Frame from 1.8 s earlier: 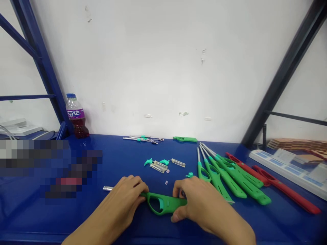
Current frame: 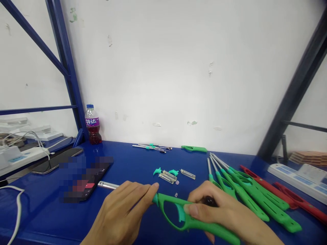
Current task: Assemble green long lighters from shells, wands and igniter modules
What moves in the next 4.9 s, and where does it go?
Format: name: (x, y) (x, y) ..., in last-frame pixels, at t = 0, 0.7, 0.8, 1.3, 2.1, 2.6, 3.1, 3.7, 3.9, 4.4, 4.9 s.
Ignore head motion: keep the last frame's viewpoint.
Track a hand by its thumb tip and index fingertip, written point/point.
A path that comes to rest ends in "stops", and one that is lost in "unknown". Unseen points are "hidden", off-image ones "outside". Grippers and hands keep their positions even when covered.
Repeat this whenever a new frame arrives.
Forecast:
green long lighter: (171, 208) (189, 225) (195, 230) (174, 205) (176, 211) (174, 207) (169, 215) (154, 191) (153, 195) (152, 208) (144, 200)
small red-handled screwdriver: (208, 201) (212, 165) (215, 173) (226, 201) (241, 207) (234, 198) (232, 210) (215, 200) (216, 197) (211, 207) (223, 183)
right hand: (185, 206)/(193, 209) (184, 162)/(205, 191) (199, 155)/(215, 185) (194, 199)/(192, 195) (199, 208)/(201, 217) (195, 192)/(196, 198) (186, 205)/(193, 216) (180, 192)/(176, 183) (183, 193)/(178, 183) (174, 200)/(172, 206) (199, 165)/(199, 184)

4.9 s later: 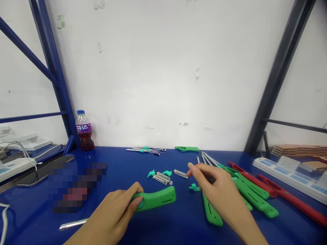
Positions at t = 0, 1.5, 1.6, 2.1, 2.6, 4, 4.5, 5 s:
green long lighter: (138, 202) (145, 212) (144, 212) (145, 212) (145, 212) (145, 213) (145, 212) (143, 217)
small red-handled screwdriver: (209, 179) hidden hidden hidden (170, 175) (189, 175) (170, 179) (166, 184)
left hand: (142, 196)/(140, 209) (150, 218)/(159, 204) (150, 218)/(159, 204) (150, 216)/(158, 205) (151, 216)/(158, 207) (151, 217)/(158, 208) (151, 216)/(159, 202) (152, 190)/(157, 194)
right hand: (188, 164)/(189, 182) (171, 173)/(170, 167) (170, 174)/(170, 168) (163, 177)/(164, 173) (163, 182)/(165, 179) (162, 187)/(166, 184) (167, 183)/(168, 189) (158, 190)/(162, 196)

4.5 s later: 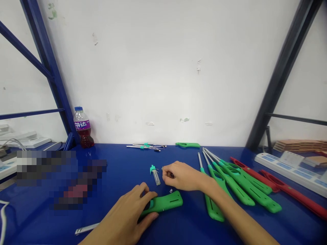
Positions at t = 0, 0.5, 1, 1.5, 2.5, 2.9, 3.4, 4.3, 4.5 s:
small red-handled screwdriver: (171, 175) (167, 181) (165, 182) (165, 182) (166, 181) (172, 178) (187, 181) (188, 181) (189, 180)
tiny screw: hidden (153, 185) (152, 187) (149, 190) (146, 186) (153, 186) (181, 197) (181, 196) (185, 201)
left hand: (151, 212)/(159, 198) (152, 186)/(157, 190) (153, 187)/(153, 198) (156, 188)/(151, 198) (151, 181)/(150, 201) (153, 186)/(154, 198) (160, 212)/(171, 199) stops
right hand: (167, 179)/(168, 185) (158, 187)/(163, 193) (154, 186)/(159, 192) (150, 185)/(159, 194) (148, 186)/(149, 191) (158, 187)/(160, 194) (184, 197)/(183, 203) (181, 199)/(184, 202) (177, 193)/(186, 199)

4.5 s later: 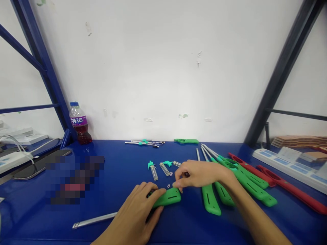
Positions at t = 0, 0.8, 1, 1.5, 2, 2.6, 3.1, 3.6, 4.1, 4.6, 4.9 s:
small red-handled screwdriver: (186, 175) (199, 172) (192, 177) (192, 177) (182, 180) (185, 175) (183, 176) (185, 174) (185, 175) stops
left hand: (158, 205)/(169, 194) (159, 211)/(172, 200) (159, 211)/(172, 199) (159, 211)/(172, 200) (159, 212)/(172, 202) (158, 211)/(171, 199) (156, 209)/(170, 198) stops
right hand: (174, 188)/(183, 194) (194, 145)/(194, 177) (188, 147)/(191, 180) (184, 151)/(188, 182) (177, 153)/(175, 172) (183, 165)/(173, 147) (182, 164)/(167, 157) (183, 161)/(171, 158) (179, 167)/(174, 165) (179, 170)/(174, 169) (179, 170)/(176, 170)

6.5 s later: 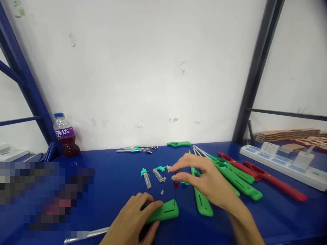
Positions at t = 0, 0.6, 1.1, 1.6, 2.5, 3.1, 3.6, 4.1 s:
right hand: (171, 174)/(168, 173) (173, 168)/(165, 170) (174, 168)/(165, 167) (173, 171)/(165, 171) (173, 170)/(165, 172) (171, 174)/(166, 176) (170, 177)/(166, 178) (174, 171)/(160, 169)

